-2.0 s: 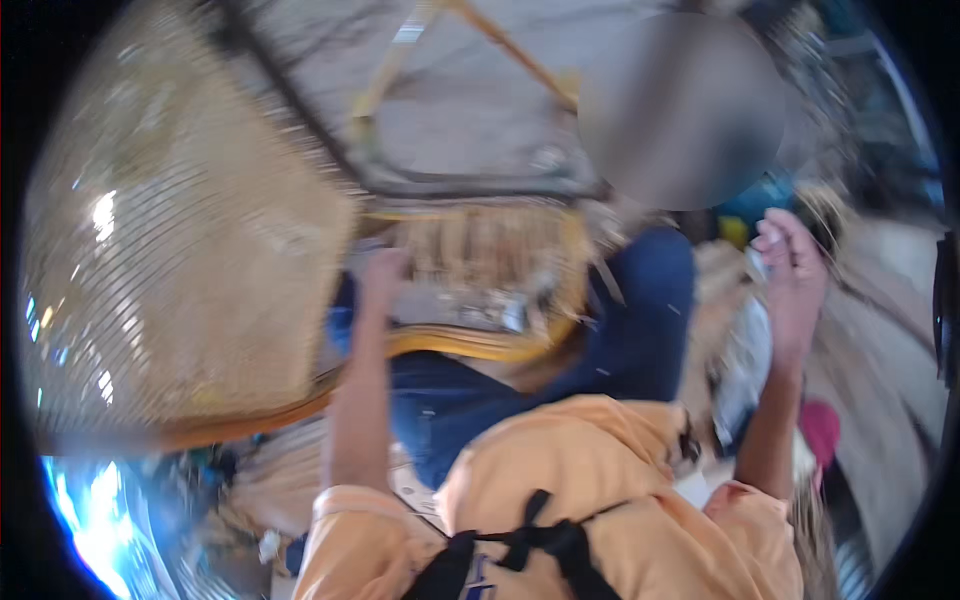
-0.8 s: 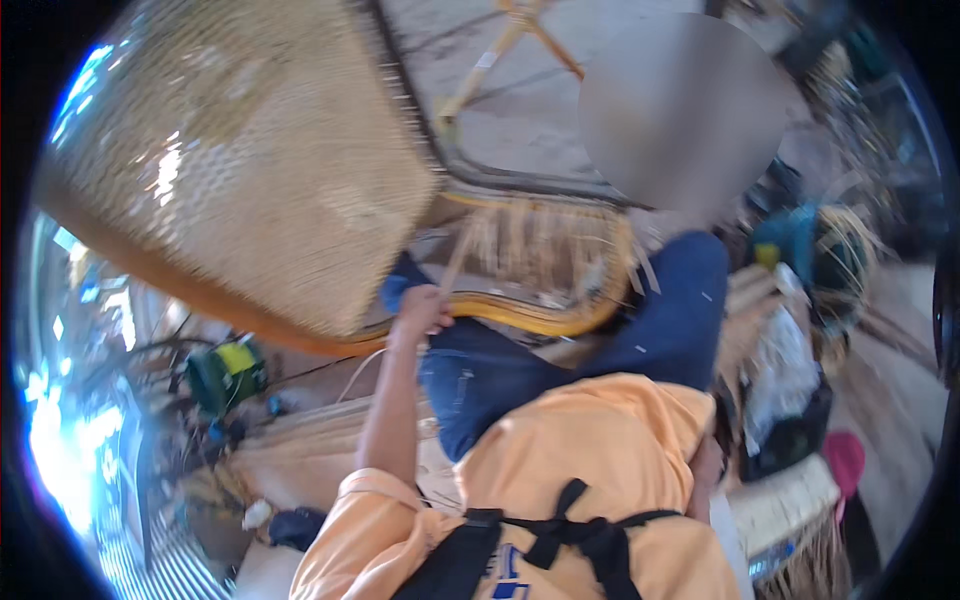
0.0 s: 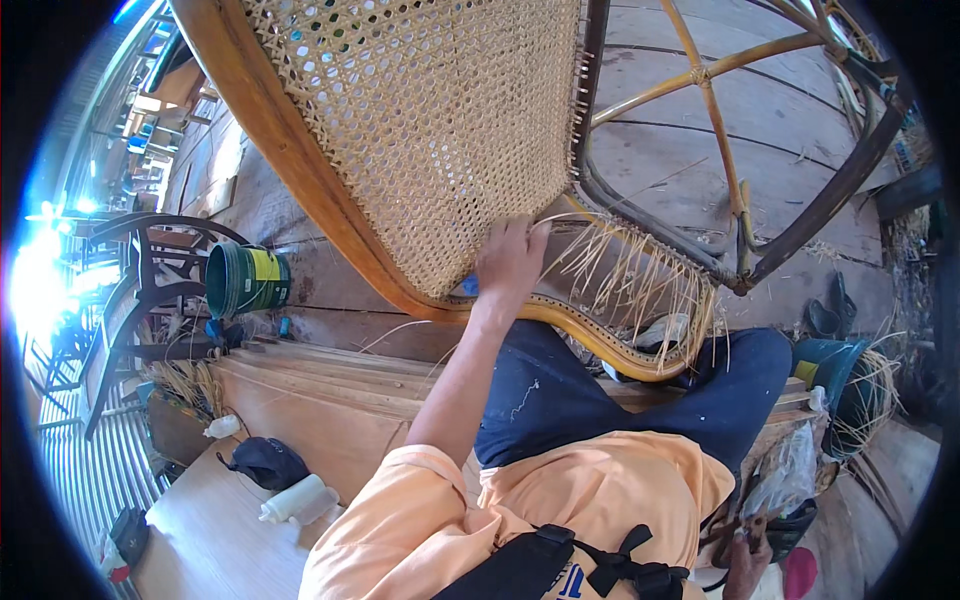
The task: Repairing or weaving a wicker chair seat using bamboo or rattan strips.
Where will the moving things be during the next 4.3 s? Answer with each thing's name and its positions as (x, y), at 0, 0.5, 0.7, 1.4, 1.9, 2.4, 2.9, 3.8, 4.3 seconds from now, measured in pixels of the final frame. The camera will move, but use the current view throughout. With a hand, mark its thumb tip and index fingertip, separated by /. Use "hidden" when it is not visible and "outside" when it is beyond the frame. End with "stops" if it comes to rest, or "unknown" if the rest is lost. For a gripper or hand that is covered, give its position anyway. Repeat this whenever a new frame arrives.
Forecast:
black-handled metal shears: (746, 534) (722, 303) (656, 237) (623, 235) (673, 231) (827, 437) (738, 542) (572, 347) hidden
short pale rattan strand: (564, 217) (660, 187) (657, 179) (650, 154) (622, 149) hidden hidden hidden hidden
left hand: (549, 228)/(533, 224) (623, 205)/(618, 197) (633, 215)/(630, 207) (623, 196)/(619, 196) (631, 139)/(628, 138) (743, 419)/(734, 406) (559, 261)/(551, 271) (502, 335)/(503, 344) (291, 343)/(298, 340)
right hand: (734, 535)/(740, 521) (709, 319)/(727, 321) (660, 259)/(682, 250) (621, 247)/(641, 236) (680, 248)/(695, 243) (802, 448)/(801, 446) (754, 497)/(748, 508) (546, 351)/(582, 354) (648, 376)/(668, 373)

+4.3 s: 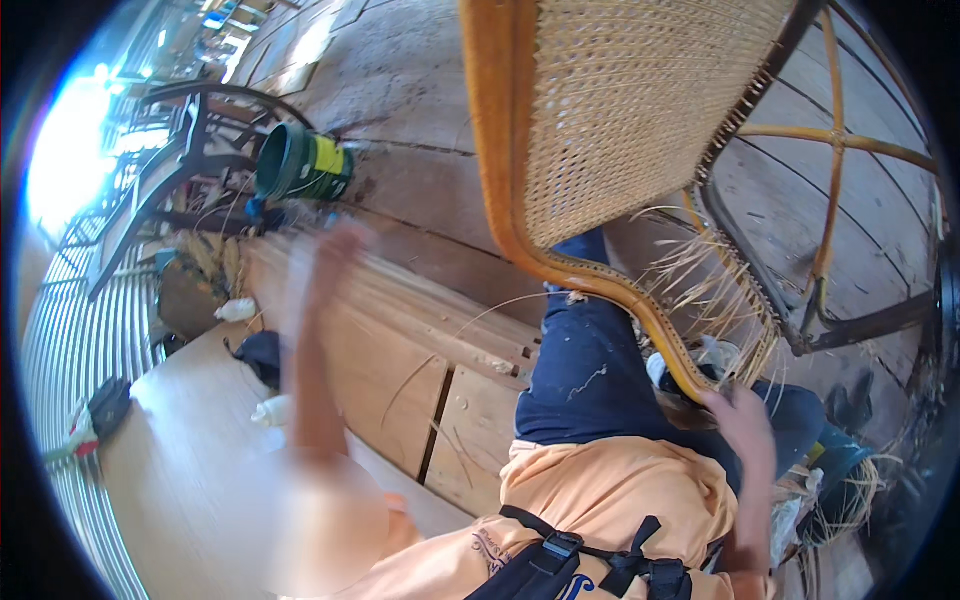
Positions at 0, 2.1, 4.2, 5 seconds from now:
long flexible rattan strip: hidden hidden (395, 229) (577, 390)

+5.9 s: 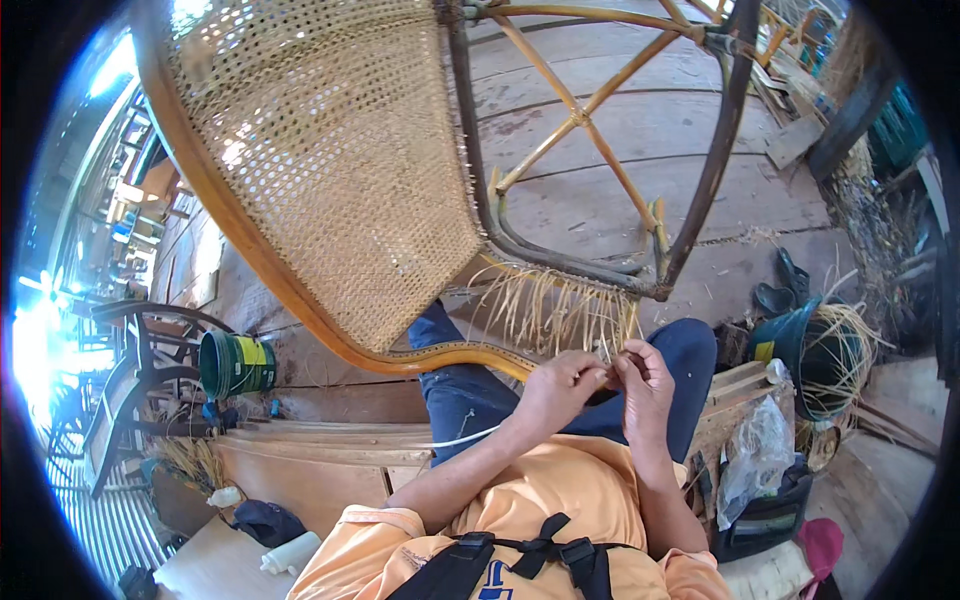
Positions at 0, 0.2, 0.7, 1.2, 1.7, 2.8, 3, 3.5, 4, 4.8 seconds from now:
long flexible rattan strip: (465, 439) (591, 372) (593, 366) (608, 359) (523, 373) (732, 340) (732, 337) stops
small glue applicator stick: hidden hidden hidden hidden hidden hidden (784, 397) (749, 350) (744, 350) (765, 357)
left hand: (598, 371)/(596, 367) (595, 369)/(595, 369) (590, 374)/(588, 368) (607, 368)/(606, 367) (626, 369)/(626, 367) (731, 344)/(725, 349) (730, 341)/(726, 345) stops
right hand: (623, 359)/(624, 348) (616, 358)/(619, 345) (610, 360)/(606, 355) (623, 358)/(624, 351) (782, 386)/(784, 384) (791, 404)/(788, 402) (792, 404)/(788, 403) (766, 365)/(761, 367) (759, 364)/(753, 363) (775, 377)/(772, 374)

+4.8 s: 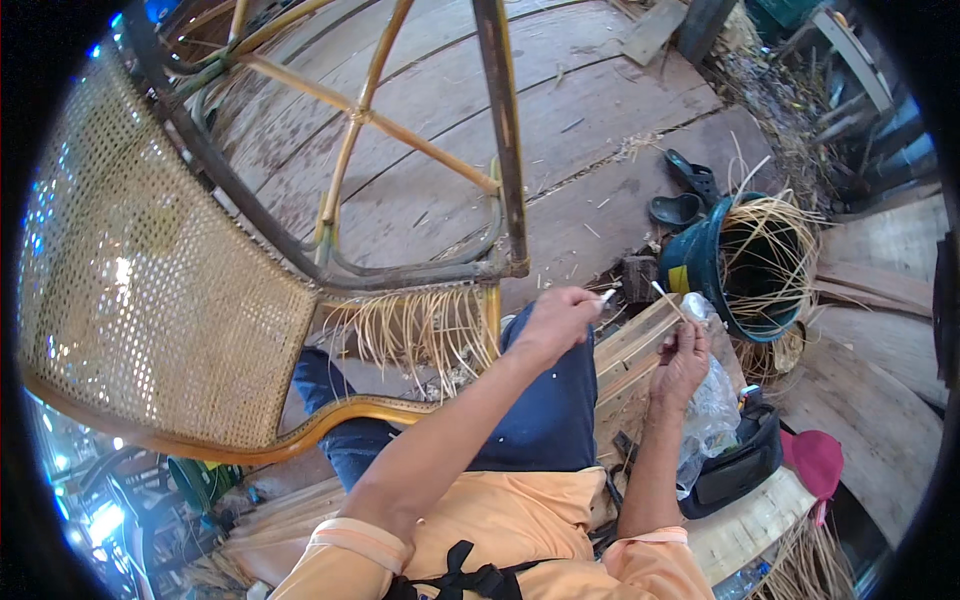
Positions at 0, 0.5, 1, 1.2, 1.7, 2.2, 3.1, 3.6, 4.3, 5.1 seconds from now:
long flexible rattan strip: (603, 298) (462, 362) (369, 400) (371, 402) (368, 395) (356, 395) (343, 392) stops
left hand: (598, 305)/(600, 314) (268, 273)/(273, 271) (347, 293)/(347, 293) (350, 294)/(349, 295) (348, 298)/(349, 298) (356, 298)/(357, 300) (360, 309)/(359, 310) (352, 299)/(350, 300) (348, 304)/(348, 299) (353, 308)/(360, 309)
right hand: (690, 322)/(685, 319) (732, 324)/(759, 308) (615, 371)/(611, 361) (603, 365)/(601, 354) (603, 357)/(604, 348) (599, 358)/(600, 346) (595, 354)/(594, 343) (721, 435)/(722, 427) (666, 486)/(666, 481) (612, 468)/(616, 462)

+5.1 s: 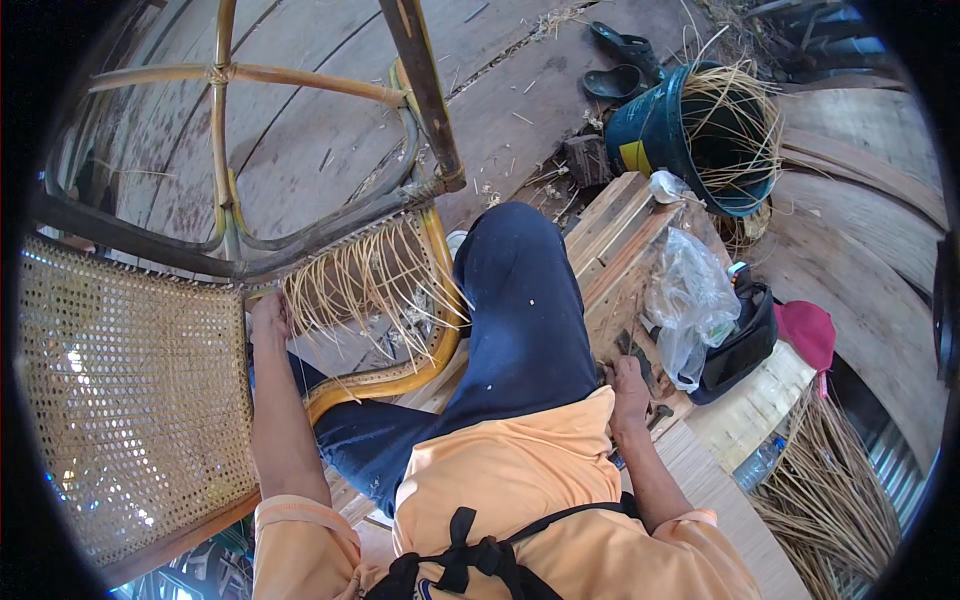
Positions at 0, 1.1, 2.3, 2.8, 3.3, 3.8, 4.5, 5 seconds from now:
long flexible rattan strip: (305, 378) (298, 475) stops
thin brown rattan rod: hidden (613, 389) (502, 380) (463, 373) (540, 361) (502, 396) (430, 434) (489, 412)
left hand: (279, 287)/(286, 286) (281, 318)/(278, 298) (361, 357)/(374, 354) (347, 367)/(358, 362) (517, 514)/(529, 507) (432, 437)/(433, 417) (381, 360)/(402, 340) (496, 353)/(516, 348)
right hand: (609, 373)/(612, 365) (622, 374)/(617, 367) (616, 352)/(610, 358) (557, 378)/(557, 369) (546, 316)/(539, 324) (493, 301)/(486, 297) (558, 372)/(552, 352) (616, 376)/(618, 365)

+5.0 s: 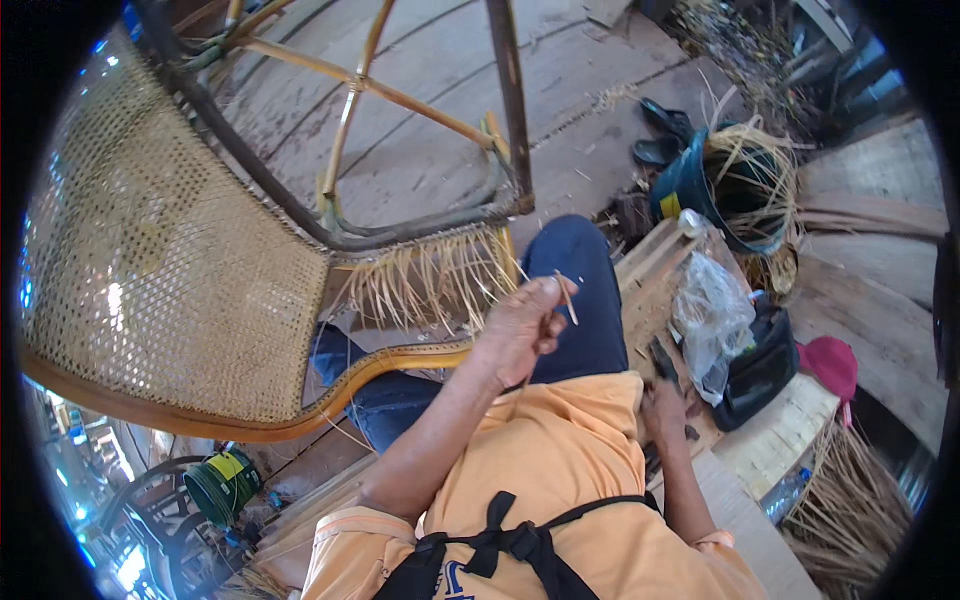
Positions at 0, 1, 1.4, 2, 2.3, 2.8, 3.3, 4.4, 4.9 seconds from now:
black-handled metal shears: hidden (631, 337) (627, 342) (635, 365) hidden hidden hidden hidden hidden
small dark pliers: (663, 363) hidden hidden hidden (648, 370) (599, 352) (654, 363) hidden hidden
thin brown rattan rod: (540, 342) (585, 299) (593, 312) (543, 363) (541, 370) (541, 374) (542, 366) (458, 290) hidden
left hand: (553, 284)/(568, 293) (584, 304)/(598, 308) (589, 319)/(603, 322) (577, 315)/(587, 309) (578, 323)/(581, 318) (587, 327)/(579, 322) (584, 314)/(587, 308) (448, 300)/(453, 312) (361, 259)/(368, 261)
right hand: (648, 390)/(651, 382) (620, 360)/(633, 348) (610, 352)/(625, 335) (626, 376)/(636, 377) (627, 387)/(643, 382) (592, 374)/(620, 361) (642, 376)/(652, 372) (464, 301)/(464, 274) (392, 248)/(385, 244)

